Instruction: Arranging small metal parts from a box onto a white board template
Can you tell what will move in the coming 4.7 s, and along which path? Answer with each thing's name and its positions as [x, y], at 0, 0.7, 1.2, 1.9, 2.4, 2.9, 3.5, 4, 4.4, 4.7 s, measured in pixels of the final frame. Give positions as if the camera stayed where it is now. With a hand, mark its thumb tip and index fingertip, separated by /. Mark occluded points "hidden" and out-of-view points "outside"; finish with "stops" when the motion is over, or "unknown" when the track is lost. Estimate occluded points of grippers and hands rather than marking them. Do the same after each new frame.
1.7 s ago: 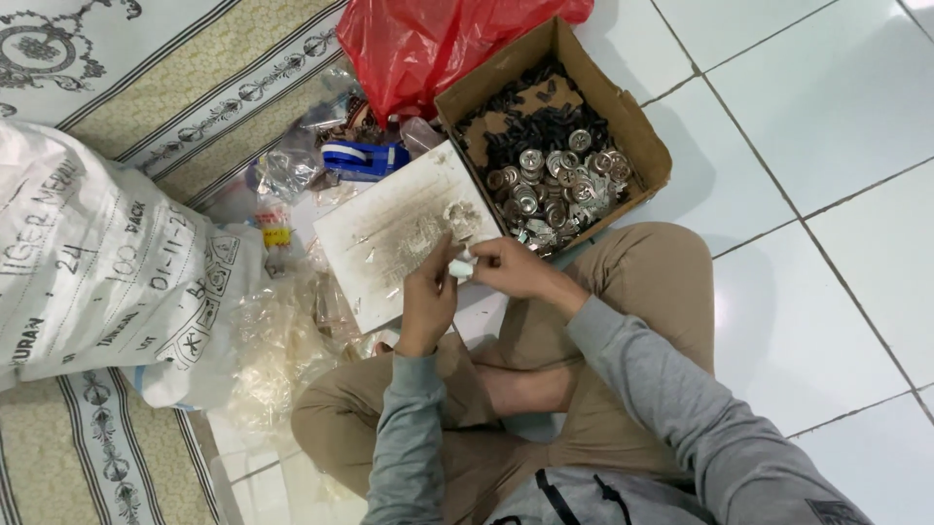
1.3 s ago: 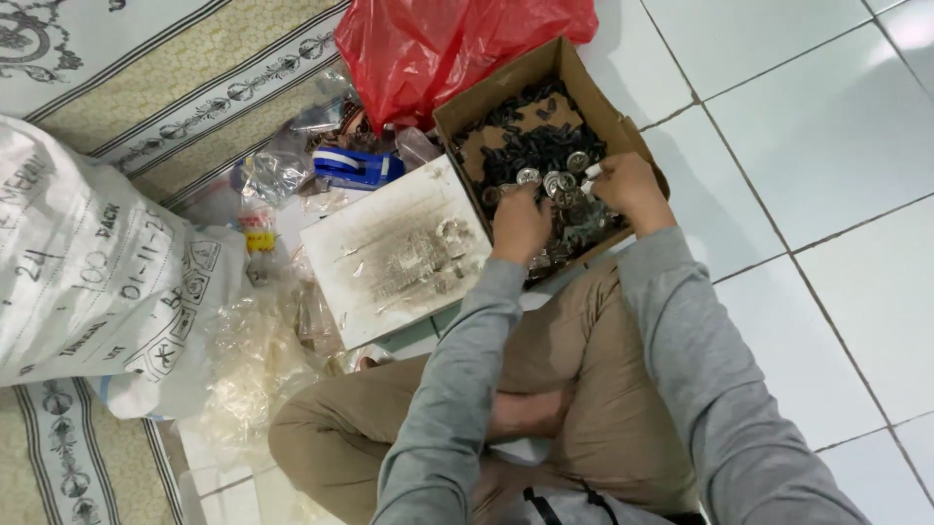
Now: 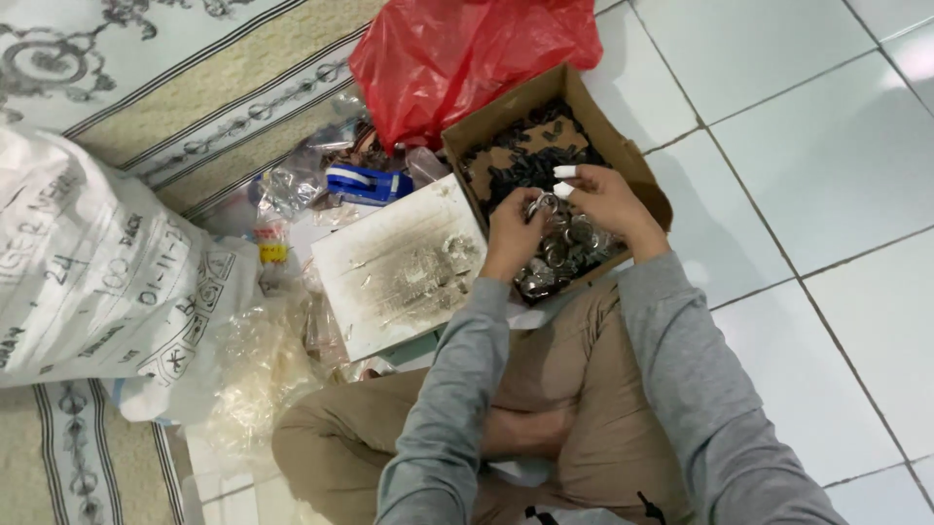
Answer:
round silver metal disc: [536, 206] [400, 252] [389, 253] stops
round silver metal disc: hidden [430, 247] [413, 257] [416, 245] stops
round silver metal disc: hidden hidden hidden hidden [585, 176] [585, 176] [580, 173] [492, 213] [426, 260] [425, 260]
round silver metal disc: hidden hidden hidden hidden hidden hidden [542, 186] [448, 224] [392, 249] [393, 246]
left hand: [547, 208]/[542, 197] [405, 256]/[389, 238] [398, 289]/[392, 261] [415, 282]/[385, 256] [514, 239]/[509, 222] [546, 194]/[532, 187] [545, 191]/[544, 183] [454, 230]/[450, 215] [395, 269]/[379, 251] [419, 284]/[392, 255]
right hand: [560, 190]/[561, 173] [432, 249]/[420, 236] [424, 281]/[397, 254] [426, 282]/[395, 249] [594, 174]/[599, 151] [596, 170]/[588, 149] [585, 176]/[589, 149] [501, 211]/[500, 189] [444, 255]/[439, 247] [433, 286]/[410, 254]

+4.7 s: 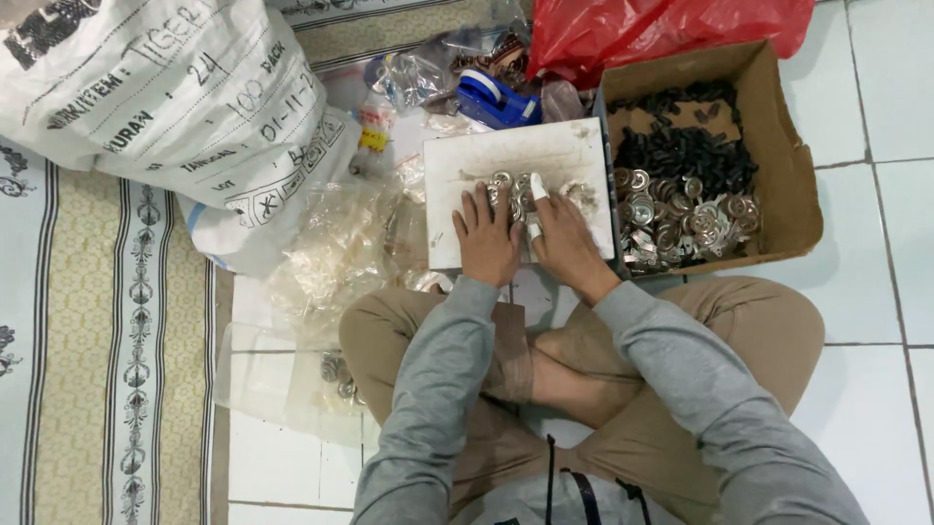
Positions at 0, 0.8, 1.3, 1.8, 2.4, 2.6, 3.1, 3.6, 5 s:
left hand: [519, 226]/[504, 188] [644, 201]/[643, 199] [648, 199]/[646, 210] [547, 186]/[531, 151] [527, 201]/[516, 168] [531, 208]/[534, 177] [524, 226]/[521, 198] [535, 209]/[515, 178] [342, 241]/[332, 241]
right hand: [539, 232]/[528, 192] [675, 192]/[679, 170] [676, 195]/[673, 179] [570, 177]/[576, 158] [553, 199]/[532, 177] [554, 217]/[551, 191] [569, 209]/[569, 191] [599, 205]/[609, 199] [533, 214]/[537, 189]

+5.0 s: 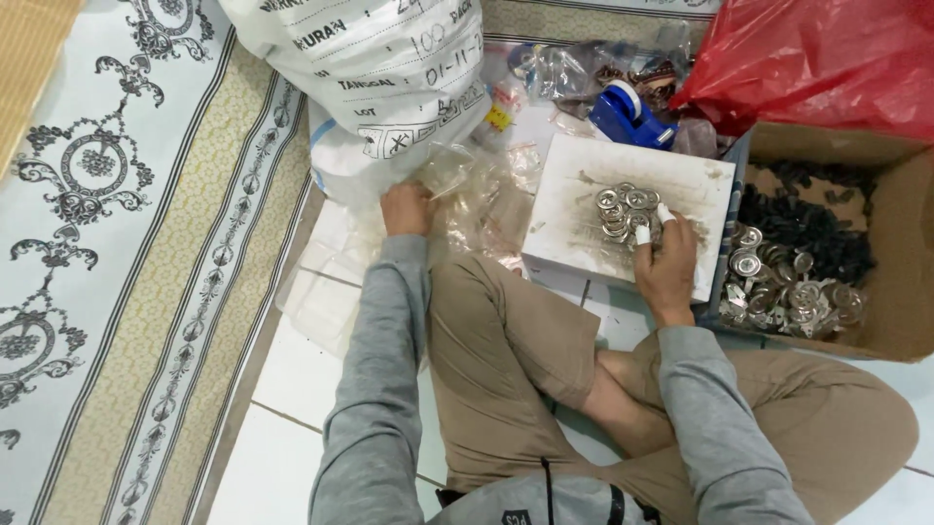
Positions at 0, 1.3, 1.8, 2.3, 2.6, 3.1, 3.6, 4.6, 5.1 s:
small clear plastic bag: [442, 175] [576, 239] [585, 229] [583, 219] [580, 215] [576, 189] [568, 187] [575, 186] [583, 185]
left hand: [443, 200]/[432, 198] [587, 268]/[585, 264] [584, 264]/[582, 264] [571, 252]/[567, 250] [568, 247]/[565, 244] [574, 216]/[569, 210] [573, 201]/[570, 204] [586, 213]/[582, 205] [600, 219]/[603, 212]
right hand: [645, 234]/[658, 211] [597, 261]/[607, 254] [613, 271]/[644, 245] [616, 262]/[619, 249] [611, 248]/[618, 240] [655, 226]/[672, 218] [616, 233]/[608, 209] [662, 221]/[656, 222] [622, 224]/[622, 219]

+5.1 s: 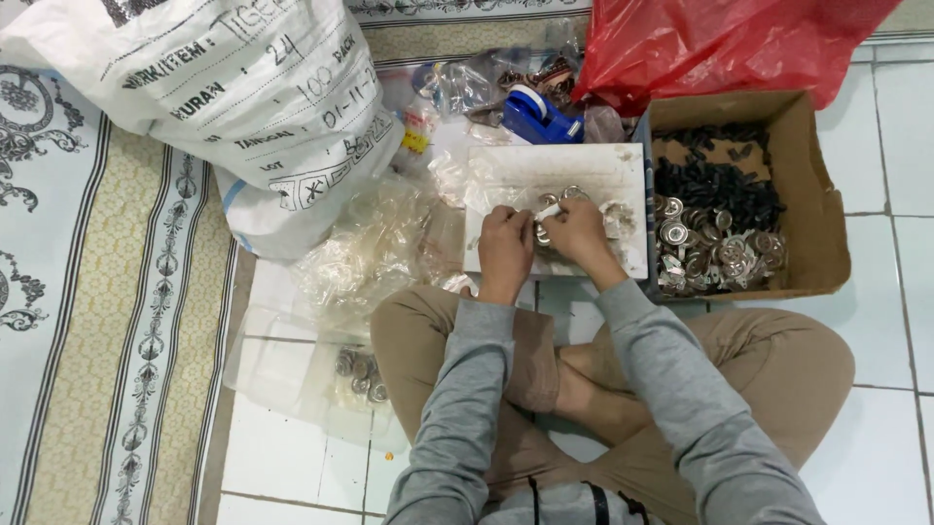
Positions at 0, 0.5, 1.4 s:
right hand: [552, 220]/[552, 215] [528, 228]/[519, 202] [576, 229]/[573, 206]

